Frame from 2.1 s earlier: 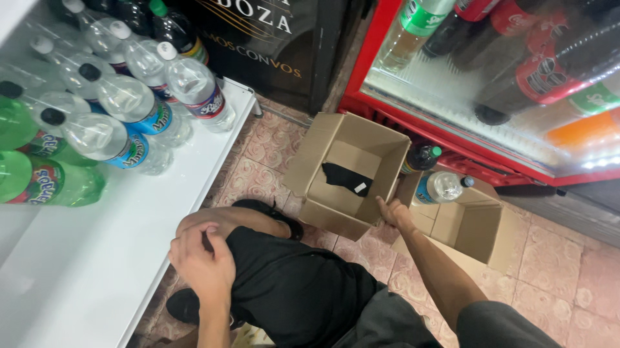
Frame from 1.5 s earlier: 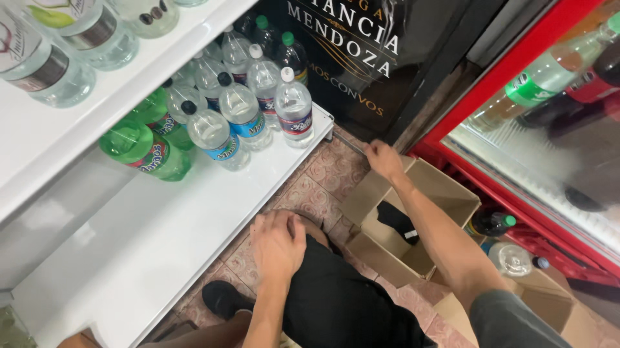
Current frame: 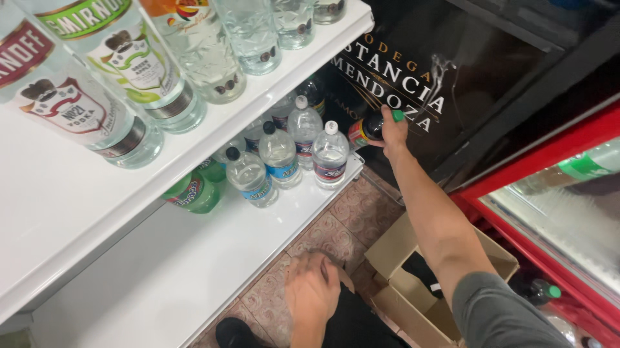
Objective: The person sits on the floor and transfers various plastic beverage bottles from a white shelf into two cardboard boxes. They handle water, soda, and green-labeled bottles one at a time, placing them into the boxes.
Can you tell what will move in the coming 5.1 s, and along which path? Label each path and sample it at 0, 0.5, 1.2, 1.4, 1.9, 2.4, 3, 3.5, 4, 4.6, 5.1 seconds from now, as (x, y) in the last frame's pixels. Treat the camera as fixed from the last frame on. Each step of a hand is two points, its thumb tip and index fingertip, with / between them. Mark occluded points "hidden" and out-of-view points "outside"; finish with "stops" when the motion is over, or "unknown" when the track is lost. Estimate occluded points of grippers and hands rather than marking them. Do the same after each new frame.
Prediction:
dark cola bottle with green cap: (372, 130) (494, 210) outside (571, 346) (522, 319) (511, 307) (512, 311) (511, 309) (525, 325) stops
left hand: (328, 269)/(327, 274) (331, 273)/(328, 271) (340, 286)/(332, 282) (338, 288)/(333, 284) (336, 291)/(335, 288) (338, 292)/(336, 289) (338, 291)/(337, 287) (341, 295)/(337, 292) (350, 299)/(350, 298) (270, 307)/(278, 305) (276, 299)/(282, 299)
right hand: (385, 109)/(394, 116) (549, 191)/(530, 186) outside (607, 344)/(600, 338) (538, 312)/(543, 313) (523, 300)/(534, 309) (521, 303)/(531, 310) (520, 302)/(542, 311) (435, 322)/(433, 308) (372, 199)/(374, 198) (317, 143)/(326, 124)

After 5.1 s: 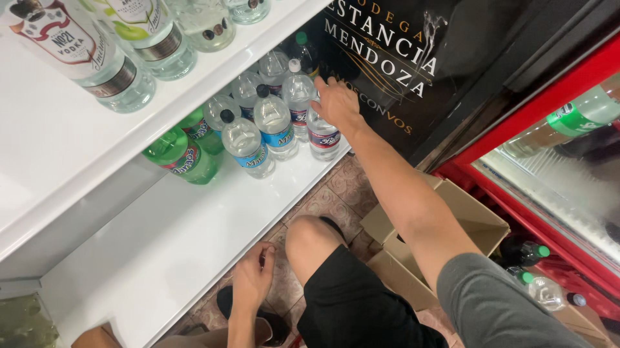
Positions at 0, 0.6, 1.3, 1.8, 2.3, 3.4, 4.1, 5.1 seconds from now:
clear bottle with white cap and purple-red label: (324, 130) (367, 158) (564, 324) (562, 347) (548, 330) (500, 315) (508, 311) (508, 311)
left hand: (270, 255)/(276, 256) (266, 259)/(271, 258) (273, 272)/(276, 274) (278, 275)/(283, 276) (272, 275)/(271, 275) (278, 282)/(280, 282) (273, 283)/(279, 286) (243, 134)/(219, 111)
right hand: (309, 106)/(318, 86) (371, 127)/(379, 124) outside outside outside (524, 322)/(527, 315) (447, 287)/(437, 290) (354, 274)/(370, 290)

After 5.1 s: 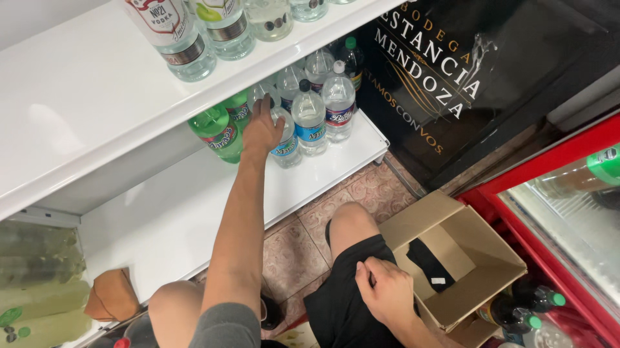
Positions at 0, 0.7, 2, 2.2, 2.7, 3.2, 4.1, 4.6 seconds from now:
clear bottle with black cap and blue label: (283, 138) (286, 143) (357, 173) (399, 213) (490, 297) outside outside outside
left hand: (284, 121)/(267, 96) (297, 134)/(274, 118) (358, 153)/(358, 143) (414, 191)/(407, 174) (557, 343)/(532, 265) outside/(554, 322) outside (415, 318)/(422, 306)
right hand: (362, 269)/(374, 287) (355, 270)/(366, 286) (378, 278)/(389, 296) (397, 276)/(436, 240) (436, 323)/(528, 281) outside outside outside

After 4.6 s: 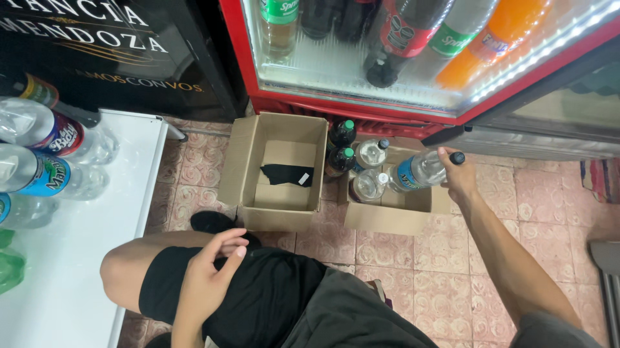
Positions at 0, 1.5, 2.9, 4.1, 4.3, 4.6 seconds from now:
clear bottle with black cap and blue label: (420, 170) (399, 160) stops
clear bottle with black cap and blue label: (39, 174) (39, 174) (39, 174) (74, 198) (89, 193) (132, 189)
left hand: (243, 253)/(246, 238) (253, 257)/(251, 246) (84, 269)/(95, 255) (5, 173)/outside (14, 169)/outside (79, 167)/(32, 156)
right hand: (440, 152)/(441, 154) (403, 156)/(412, 151) (162, 282)/(184, 280) (142, 289)/(173, 284) (141, 306)/(174, 297) (181, 245)/(193, 246)

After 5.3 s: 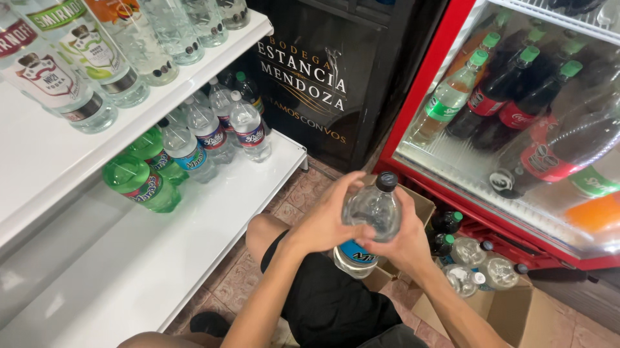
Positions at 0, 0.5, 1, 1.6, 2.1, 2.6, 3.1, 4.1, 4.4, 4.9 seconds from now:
clear bottle with black cap and blue label: (366, 224) (447, 263) (531, 314) (551, 311) (513, 300) (494, 300) (489, 295) stops
clear bottle with black cap and blue label: (187, 151) (187, 151) (187, 151) (187, 151) (187, 151) (187, 151) (187, 151) (187, 151) (187, 151) (191, 163)
left hand: (382, 241)/(367, 181) (451, 316)/(419, 233) outside/(496, 282) (379, 278)/(383, 260) (376, 277)/(379, 266) (376, 278)/(377, 269) (376, 275)/(378, 267) (225, 240)/(226, 234) (197, 179)/(180, 175) (179, 130)/(160, 128)
right hand: (357, 247)/(396, 192) (450, 306)/(478, 236) (556, 314)/(570, 317) (593, 317)/(606, 327) (533, 304)/(545, 313) (499, 305)/(512, 308) (486, 284)/(498, 283) (291, 233)/(303, 238) (287, 229)/(299, 233) (281, 228)/(290, 234)

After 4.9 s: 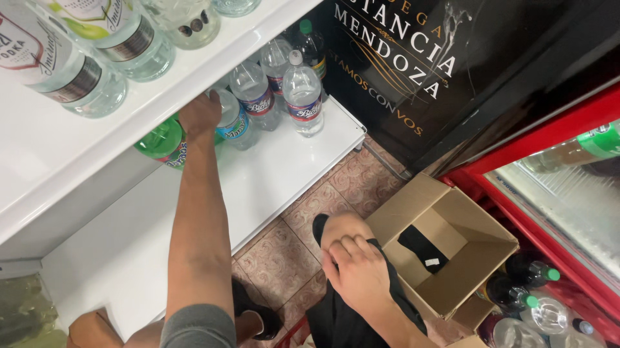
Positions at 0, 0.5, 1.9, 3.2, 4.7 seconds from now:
clear bottle with black cap and blue label: (231, 120) (245, 160) (238, 214) outside outside
left hand: (218, 84)/(196, 78) (251, 139)/(237, 134) (248, 171)/(228, 167) outside outside
right hand: (325, 254)/(336, 263) (325, 252)/(338, 267) (316, 261)/(330, 272) outside outside

